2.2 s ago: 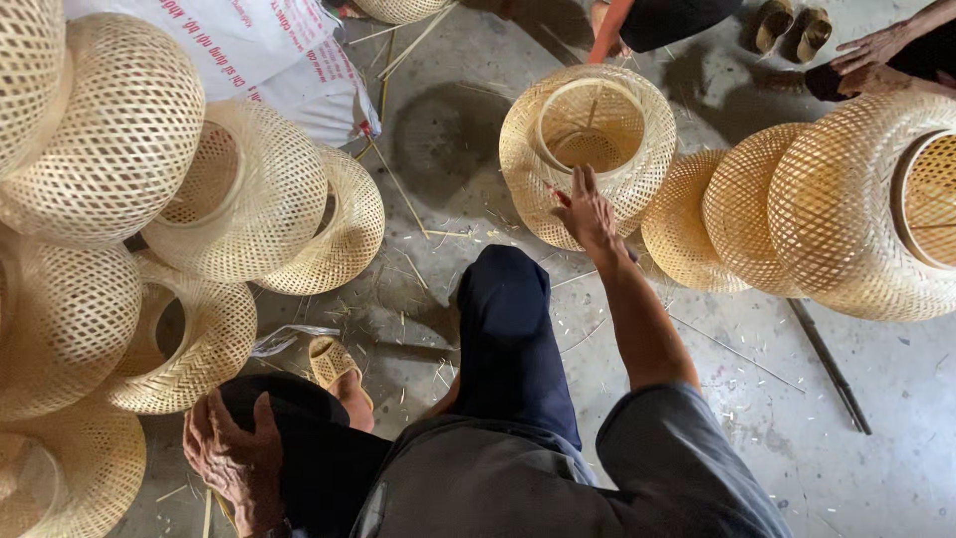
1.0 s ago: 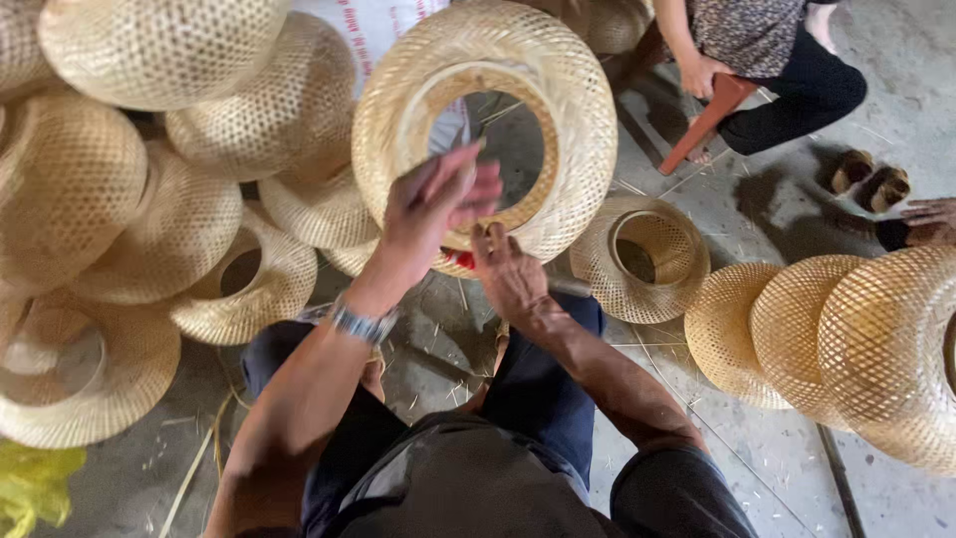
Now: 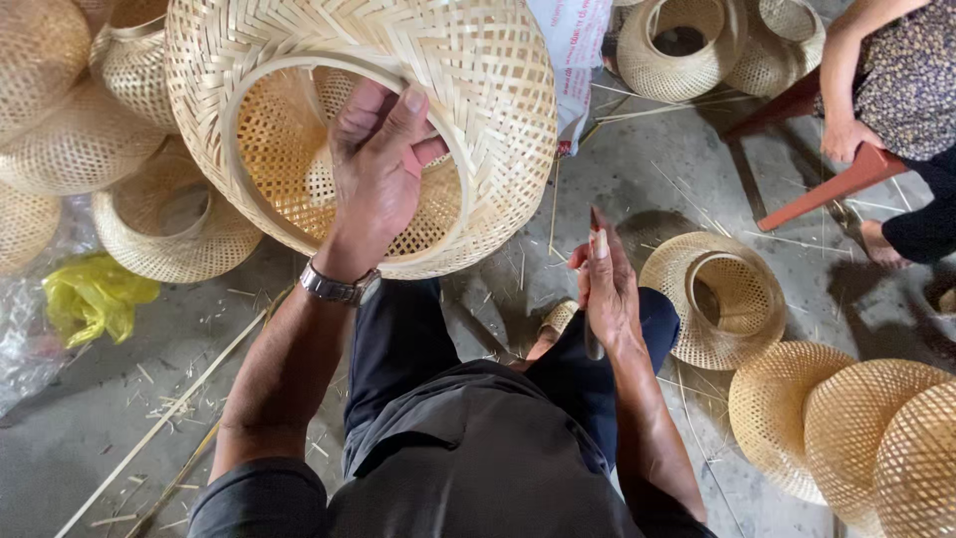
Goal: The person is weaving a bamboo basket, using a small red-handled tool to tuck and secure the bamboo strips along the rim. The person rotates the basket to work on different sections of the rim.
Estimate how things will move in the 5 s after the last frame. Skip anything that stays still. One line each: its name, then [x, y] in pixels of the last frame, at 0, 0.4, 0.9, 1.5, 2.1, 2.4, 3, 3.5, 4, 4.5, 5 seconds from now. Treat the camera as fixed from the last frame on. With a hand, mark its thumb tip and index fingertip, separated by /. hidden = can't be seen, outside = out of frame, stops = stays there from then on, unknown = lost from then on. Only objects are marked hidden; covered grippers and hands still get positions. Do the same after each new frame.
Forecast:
round woven bamboo basket: [361, 123] [339, 129] [336, 160] [380, 185] [387, 183] [378, 185] stops
small red-handled tool: [595, 254] [576, 237] [558, 226] [547, 241] [571, 258] [590, 265] [538, 264] [517, 251] [508, 253] [547, 235] [584, 217]
left hand: [410, 97]/[421, 69] [412, 121]/[424, 118] [386, 124]/[401, 104] [430, 176]/[435, 150] [477, 241]/[458, 176] [490, 235]/[472, 176] [480, 246]/[469, 193] [480, 251]/[467, 196] [484, 253]/[473, 198] [481, 253]/[469, 197] [479, 252]/[463, 193]
right hand: [600, 244]/[596, 213] [587, 215]/[563, 236] [535, 224]/[558, 183] [499, 248]/[536, 186] [588, 225]/[585, 189] [593, 255]/[587, 232] [532, 276]/[547, 244] [519, 271]/[529, 230] [518, 270]/[506, 218] [515, 267]/[490, 224] [506, 251]/[493, 215]

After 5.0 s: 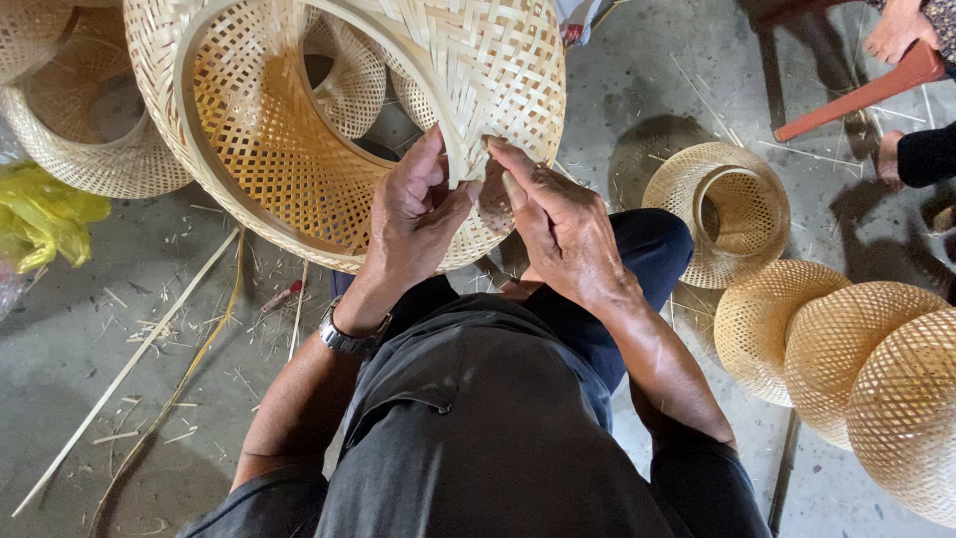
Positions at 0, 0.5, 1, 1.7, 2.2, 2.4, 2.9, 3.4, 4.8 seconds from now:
small red-handled tool: [605, 146] [648, 126] [546, 195] [512, 222] [554, 209] [524, 207] [507, 218] [528, 219] [502, 193]
left hand: [476, 186]/[458, 110] [472, 188]/[452, 113] [466, 181]/[454, 123] [466, 199]/[463, 131] [485, 184]/[466, 118] [483, 199]/[473, 131] [483, 212]/[472, 136] [491, 201]/[486, 140] [475, 188]/[476, 154]
right hand: [510, 188]/[497, 141] [644, 122]/[662, 72] [547, 216]/[561, 166] [514, 241]/[519, 212] [520, 207]/[514, 153] [524, 212]/[485, 154] [521, 224]/[486, 165] [530, 220]/[501, 194] [511, 204]/[474, 169]

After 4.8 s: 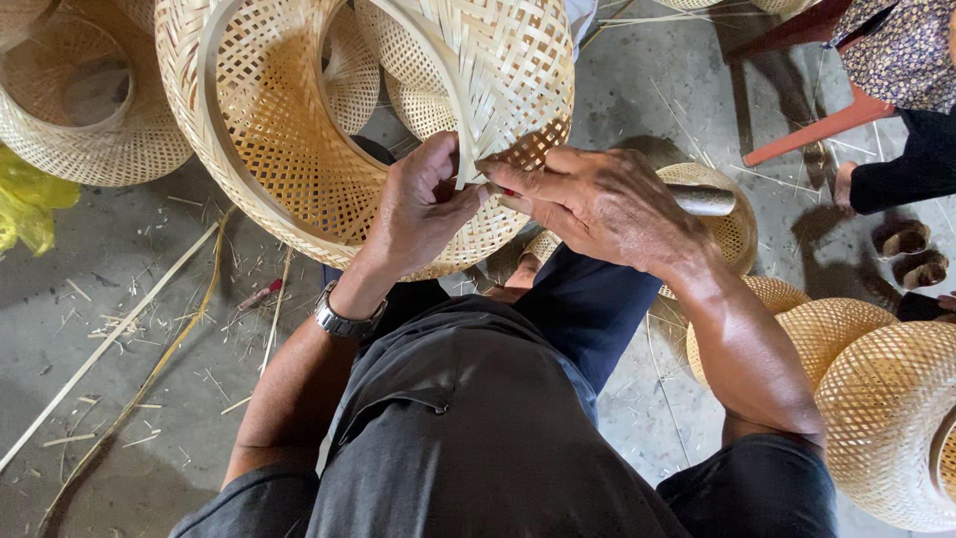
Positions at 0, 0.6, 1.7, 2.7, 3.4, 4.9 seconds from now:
round woven bamboo basket: [364, 97] [368, 94] [355, 96] [326, 94] [318, 98] [384, 114]
small red-handled tool: [515, 196] [515, 196] [707, 100] [530, 195] [504, 197] [543, 191]
right hand: [523, 207]/[489, 171] [525, 210]/[493, 174] [701, 117]/[717, 65] [519, 213]/[553, 120] [511, 210]/[497, 146] [541, 225]/[494, 158]

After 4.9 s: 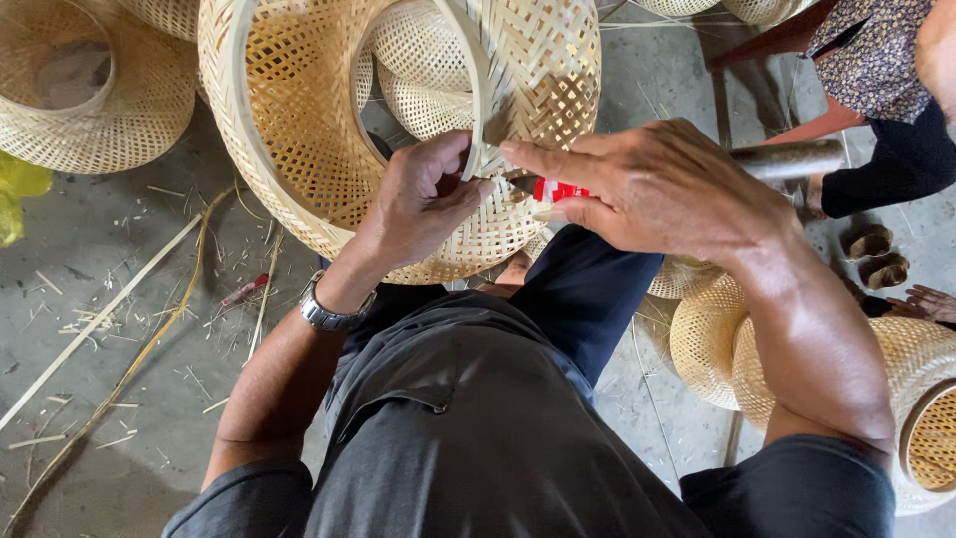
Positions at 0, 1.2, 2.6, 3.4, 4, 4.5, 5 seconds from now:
round woven bamboo basket: [399, 105] [434, 115] [398, 102] [406, 99] [390, 104] [376, 100] [376, 98]
small red-handled tool: [559, 190] [563, 183] [601, 188] [603, 184] [598, 196] [578, 191] [576, 203]
left hand: [495, 182]/[496, 164] [490, 212]/[475, 210] [480, 193]/[446, 179] [484, 210]/[474, 181] [430, 34]/[440, 51] [454, 53]/[473, 16] [503, 194]/[500, 163]
right hand: [555, 224]/[511, 154] [557, 198]/[516, 185] [562, 196]/[562, 175] [571, 190]/[560, 174] [568, 211]/[561, 166] [542, 198]/[569, 130] [540, 219]/[562, 145]

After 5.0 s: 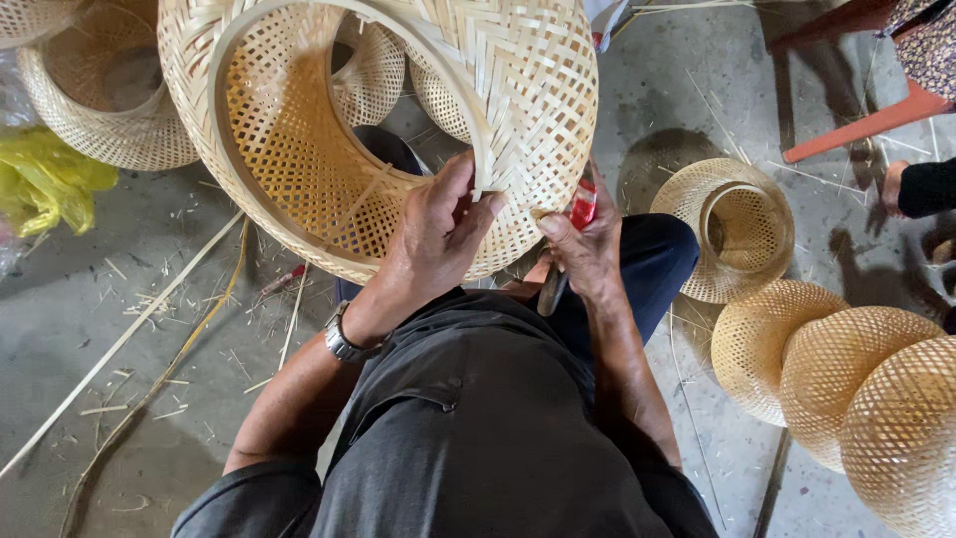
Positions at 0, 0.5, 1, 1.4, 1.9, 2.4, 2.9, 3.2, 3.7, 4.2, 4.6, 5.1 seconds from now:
round woven bamboo basket: [378, 105] [391, 101] [388, 112] [402, 121] [405, 121] [402, 115] [404, 114] [406, 115] [407, 117] stops
small red-handled tool: [583, 206] [606, 243] [603, 260] [597, 210] [551, 252] [538, 256] [549, 247] [564, 230] [564, 219] [570, 219] [569, 218] [572, 229]
left hand: [502, 199]/[499, 167] [514, 197]/[520, 172] [519, 212]/[517, 198] [524, 223]/[517, 204] [525, 226]/[523, 201] [514, 217]/[509, 206] [521, 219]/[514, 206] [516, 221]/[508, 207] [518, 220]/[512, 206] [515, 212]/[515, 204] [512, 211]/[520, 199] [510, 209]/[513, 204]
right hand: [543, 223]/[570, 147] [635, 210]/[591, 196] [575, 251]/[594, 196] [591, 236]/[591, 176] [560, 256]/[532, 190] [525, 268]/[543, 207] [536, 265]/[533, 204] [547, 233]/[532, 196] [549, 227]/[533, 197] [547, 225]/[530, 197] [539, 230]/[528, 199] [531, 238]/[531, 208]

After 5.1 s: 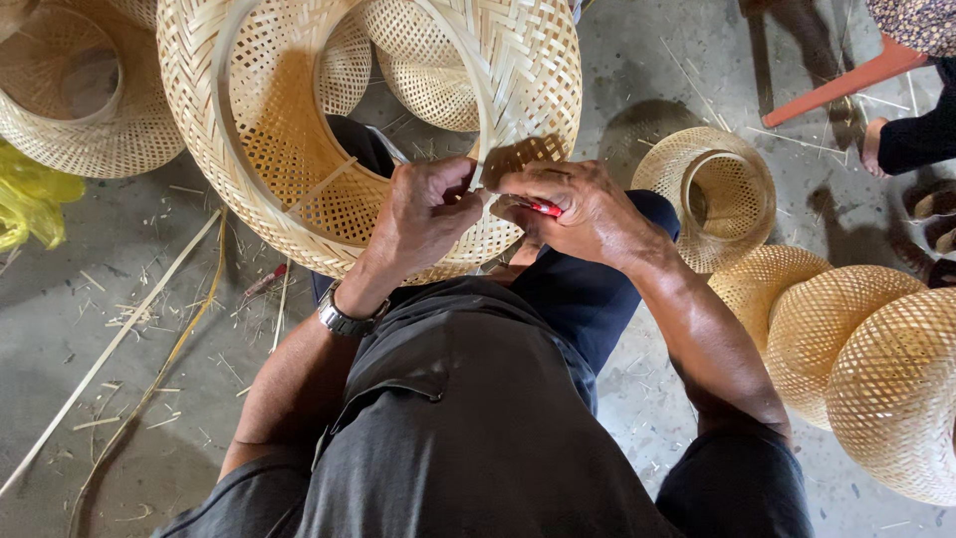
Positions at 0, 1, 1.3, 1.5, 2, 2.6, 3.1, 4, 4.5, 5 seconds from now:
round woven bamboo basket: [369, 102] [366, 105] [360, 101] [345, 100] [335, 96] [341, 93] [340, 94] [314, 95] [298, 102] [278, 101]
small red-handled tool: [544, 208] [550, 199] [565, 203] [545, 225] [523, 227] [525, 224] [530, 216] [518, 216] [508, 210] [508, 204]
left hand: [479, 192]/[482, 187] [484, 195]/[481, 188] [482, 202]/[487, 185] [479, 200]/[487, 179] [485, 202]/[491, 166] [478, 189]/[483, 159] [487, 196]/[489, 160] [485, 207]/[492, 156] [481, 208]/[489, 161] [483, 198]/[478, 155]
right hand: [503, 220]/[500, 190] [538, 217]/[536, 151] [561, 213]/[562, 172] [535, 238]/[550, 213] [528, 250]/[531, 206] [523, 242]/[529, 200] [528, 232]/[538, 192] [522, 233]/[512, 221] [509, 224]/[502, 211] [505, 212]/[505, 195]

